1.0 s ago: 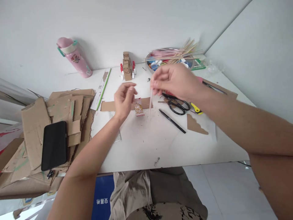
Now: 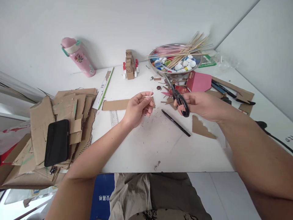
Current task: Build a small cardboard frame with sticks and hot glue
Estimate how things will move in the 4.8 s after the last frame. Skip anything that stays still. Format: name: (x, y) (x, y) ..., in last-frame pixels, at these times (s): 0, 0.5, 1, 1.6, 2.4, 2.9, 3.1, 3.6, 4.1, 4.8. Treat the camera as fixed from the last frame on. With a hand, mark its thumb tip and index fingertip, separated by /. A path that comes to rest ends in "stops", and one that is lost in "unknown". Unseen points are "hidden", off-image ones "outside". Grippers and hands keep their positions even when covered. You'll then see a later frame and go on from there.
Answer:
thin pink plastic straw: (146, 110) (149, 110) (152, 114) (152, 115) (160, 112) (164, 103) (160, 106) (158, 111) (156, 113) (161, 116)
black scissors: (178, 98) (173, 108) (173, 108) (172, 107) (178, 101) stops
small folded printed cardboard piece: (138, 105) (138, 105) (138, 105) (138, 105) (138, 105) (139, 105) (138, 102) (144, 103) (146, 99) (154, 106)
left hand: (153, 95)/(149, 96) (157, 94)/(154, 93) (163, 97)/(159, 95) (161, 98)/(159, 96) (165, 103)/(164, 106) (139, 116)/(142, 114) (138, 105)/(140, 108) (145, 107)/(150, 106) (146, 112)/(154, 103) (142, 110)/(149, 104)
right hand: (168, 110)/(175, 107) (178, 105)/(166, 118) (170, 105)/(159, 117) (159, 105)/(167, 118) (155, 115)/(161, 111) (160, 105)/(162, 112) (160, 108)/(154, 116) (162, 115)/(155, 110) (153, 116)/(150, 123) (152, 115)/(153, 125)

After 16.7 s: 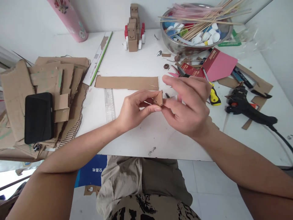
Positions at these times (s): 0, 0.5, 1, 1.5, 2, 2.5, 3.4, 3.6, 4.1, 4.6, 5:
small folded printed cardboard piece: (158, 100) (157, 101) (158, 101) (157, 98) (156, 90) (153, 89) (156, 97) (155, 97) (152, 96) (154, 99) (154, 99)
left hand: (164, 110)/(163, 98) (162, 113)/(162, 97) (163, 113)/(163, 98) (162, 97)/(156, 98) (164, 97)/(151, 100) (158, 94)/(148, 98) (160, 95)/(148, 101) (159, 95)/(149, 100) (163, 106)/(159, 91) (159, 110)/(167, 84) (158, 110)/(167, 86)
right hand: (159, 96)/(157, 107) (158, 101)/(154, 105) (161, 101)/(157, 107) (161, 96)/(156, 95) (159, 93)/(158, 99) (153, 99)/(151, 98) (159, 97)/(154, 102) (161, 94)/(153, 101) (159, 93)/(147, 97) (158, 99)/(153, 105) (159, 97)/(155, 106)

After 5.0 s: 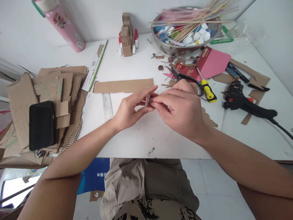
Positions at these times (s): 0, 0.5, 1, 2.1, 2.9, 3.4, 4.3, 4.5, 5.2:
thin pink plastic straw: (144, 102) (144, 104) (145, 106) (143, 105) (143, 106) (144, 107) (146, 108) (144, 108) (145, 110)
left hand: (153, 111)/(159, 87) (156, 114)/(159, 93) (157, 117)/(161, 95) (158, 110)/(157, 104) (160, 116)/(162, 99) (157, 116)/(165, 91) (161, 109)/(163, 92) (162, 113)/(163, 92) (165, 117)/(161, 104)

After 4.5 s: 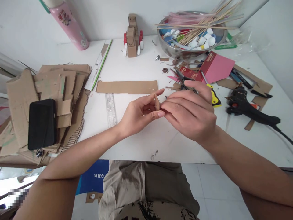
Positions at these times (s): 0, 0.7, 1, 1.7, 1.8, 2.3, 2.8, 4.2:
thin pink plastic straw: (150, 111) (151, 112) (158, 112) hidden hidden hidden hidden (153, 102)
small folded printed cardboard piece: (157, 103) (158, 105) (160, 105) (159, 107) (159, 107) (157, 98) (154, 93) (154, 97)
left hand: (170, 117)/(169, 94) (173, 121)/(167, 107) (165, 103)/(163, 103) (165, 107)/(155, 110) (165, 108)/(156, 110) (160, 101)/(152, 104) (160, 99)/(145, 103) (152, 96)/(152, 87)
right hand: (160, 104)/(157, 111) (158, 105)/(154, 112) (163, 98)/(157, 108) (158, 100)/(155, 107) (158, 101)/(153, 106) (162, 98)/(158, 99) (155, 98)/(151, 102) (167, 98)/(158, 99)

